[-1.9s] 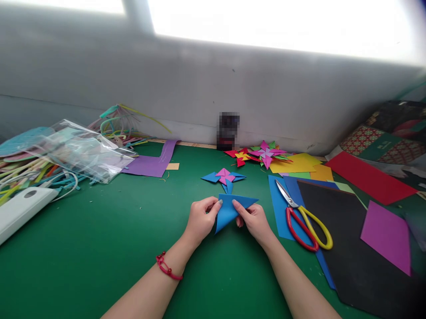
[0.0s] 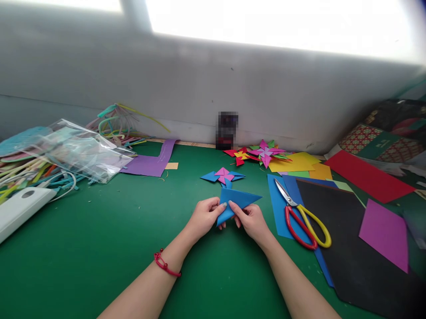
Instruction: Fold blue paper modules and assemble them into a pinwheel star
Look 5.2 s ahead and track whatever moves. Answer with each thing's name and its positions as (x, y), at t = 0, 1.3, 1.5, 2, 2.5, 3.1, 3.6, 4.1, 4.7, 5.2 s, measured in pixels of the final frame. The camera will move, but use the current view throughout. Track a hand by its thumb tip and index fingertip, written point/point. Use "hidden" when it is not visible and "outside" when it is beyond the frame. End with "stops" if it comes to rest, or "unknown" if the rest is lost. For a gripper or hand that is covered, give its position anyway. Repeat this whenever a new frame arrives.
folded blue paper triangle: (233, 203) (229, 204) (230, 201) (236, 194) (235, 188) (233, 186) (231, 183) (230, 182) (230, 187) (235, 199)
left hand: (227, 204)/(224, 214) (220, 200)/(217, 211) (221, 197)/(218, 208) (228, 189)/(226, 199) (228, 189)/(227, 199) (226, 187)/(224, 198) (224, 185)/(222, 196) (222, 185)/(221, 195) (228, 188)/(226, 199) (234, 195)/(228, 204)
right hand: (232, 204)/(238, 227) (225, 214)/(231, 232) (227, 209)/(231, 226) (234, 202)/(233, 216) (241, 196)/(237, 207) (235, 199)/(237, 210) (234, 202)/(233, 207) (233, 202)/(234, 211) (233, 202)/(233, 214) (239, 198)/(239, 218)

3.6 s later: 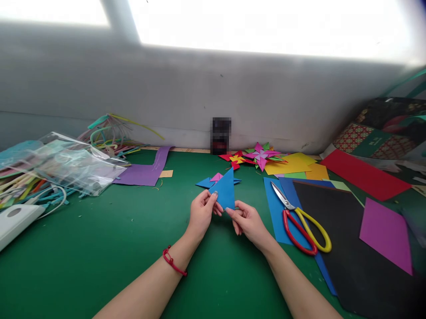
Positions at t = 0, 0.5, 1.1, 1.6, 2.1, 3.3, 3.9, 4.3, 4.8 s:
folded blue paper triangle: (226, 190) (224, 189) (224, 194) (230, 207) (231, 211) (231, 213) (230, 216) (248, 184) (224, 193)
left hand: (218, 193)/(217, 204) (216, 192)/(216, 203) (222, 195)/(221, 207) (228, 202)/(223, 212) (229, 204)/(223, 214) (230, 205)/(224, 215) (223, 198)/(217, 212) (207, 188)/(217, 203) (207, 188)/(218, 197)
right hand: (229, 209)/(229, 215) (228, 209)/(230, 219) (228, 210)/(229, 222) (234, 205)/(235, 226) (239, 202)/(241, 224) (244, 198)/(246, 222) (247, 197)/(249, 216) (270, 190)/(260, 190) (241, 202)/(231, 202)

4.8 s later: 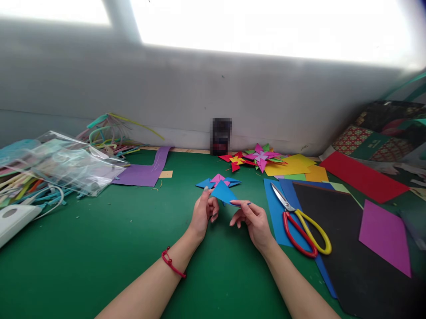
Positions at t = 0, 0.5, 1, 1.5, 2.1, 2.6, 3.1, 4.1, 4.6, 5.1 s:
folded blue paper triangle: (225, 194) (227, 203) (236, 226) (234, 235) (234, 236) (234, 239) (238, 221) (223, 197) (224, 200) (230, 204)
left hand: (208, 189)/(219, 198) (223, 198)/(224, 200) (235, 215)/(238, 214) (237, 220)/(232, 225) (236, 220)/(231, 225) (238, 222)/(235, 227) (231, 205)/(230, 216) (220, 196)/(218, 189) (221, 200)/(220, 194) (226, 205)/(227, 212)
right hand: (242, 204)/(232, 204) (258, 198)/(238, 212) (238, 203)/(239, 203) (238, 203)/(242, 209) (240, 202)/(236, 209) (242, 201)/(236, 210) (251, 197)/(244, 207) (249, 200)/(244, 186) (236, 210)/(230, 204) (241, 202)/(241, 205)

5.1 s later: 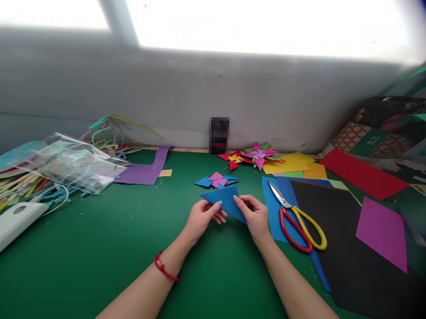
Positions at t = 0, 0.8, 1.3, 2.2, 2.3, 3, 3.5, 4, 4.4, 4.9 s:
folded blue paper triangle: (227, 200) (227, 203) (224, 198) (220, 206) (218, 208) (215, 217) (217, 212) (220, 211) stops
left hand: (223, 202)/(224, 208) (222, 201)/(223, 202) (220, 198)/(218, 204) (219, 201)/(223, 199) (216, 205)/(221, 204) (210, 215)/(212, 210) (215, 214)/(218, 211) (218, 208)/(220, 210) stops
right hand: (237, 199)/(237, 201) (234, 201)/(232, 205) (231, 203)/(228, 202) (239, 200)/(230, 199) (233, 207)/(225, 204) (222, 223)/(215, 220) (222, 218)/(223, 221) (223, 211)/(229, 218) (225, 209)/(227, 215) (225, 208)/(227, 214)

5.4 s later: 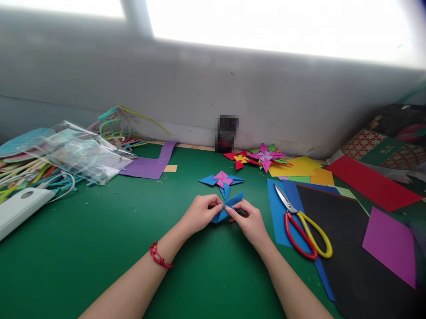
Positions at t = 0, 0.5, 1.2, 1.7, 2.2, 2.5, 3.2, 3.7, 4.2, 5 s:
right hand: (229, 209)/(231, 215) (231, 208)/(231, 219) (231, 208)/(237, 226) (229, 212)/(238, 228) (232, 207)/(237, 228) (237, 205)/(236, 231) (227, 212)/(232, 236) (224, 217)/(229, 237) (221, 221)/(226, 232) (240, 201)/(236, 222)

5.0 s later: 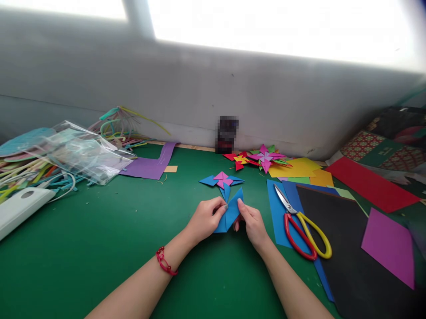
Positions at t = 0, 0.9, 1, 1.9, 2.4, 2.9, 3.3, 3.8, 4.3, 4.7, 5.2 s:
folded blue paper triangle: (228, 214) (228, 209) (227, 207) (226, 208) (230, 218) (228, 230) (231, 210) (234, 205) (230, 207) (226, 212) (226, 212)
left hand: (226, 206)/(227, 213) (224, 203)/(224, 211) (222, 202)/(223, 210) (222, 203)/(222, 210) (232, 217)/(230, 217) (231, 224)/(227, 226) (231, 220)/(230, 211) (229, 212)/(230, 213) (227, 212)/(229, 221) (230, 215)/(234, 232) (228, 215)/(218, 244)
right hand: (240, 201)/(236, 223) (224, 216)/(228, 230) (223, 218)/(226, 232) (223, 219)/(227, 231) (239, 209)/(241, 226) (239, 212)/(243, 227) (243, 205)/(243, 218) (248, 203)/(244, 213) (239, 208)/(238, 216) (234, 211)/(236, 224) (236, 209)/(238, 222)

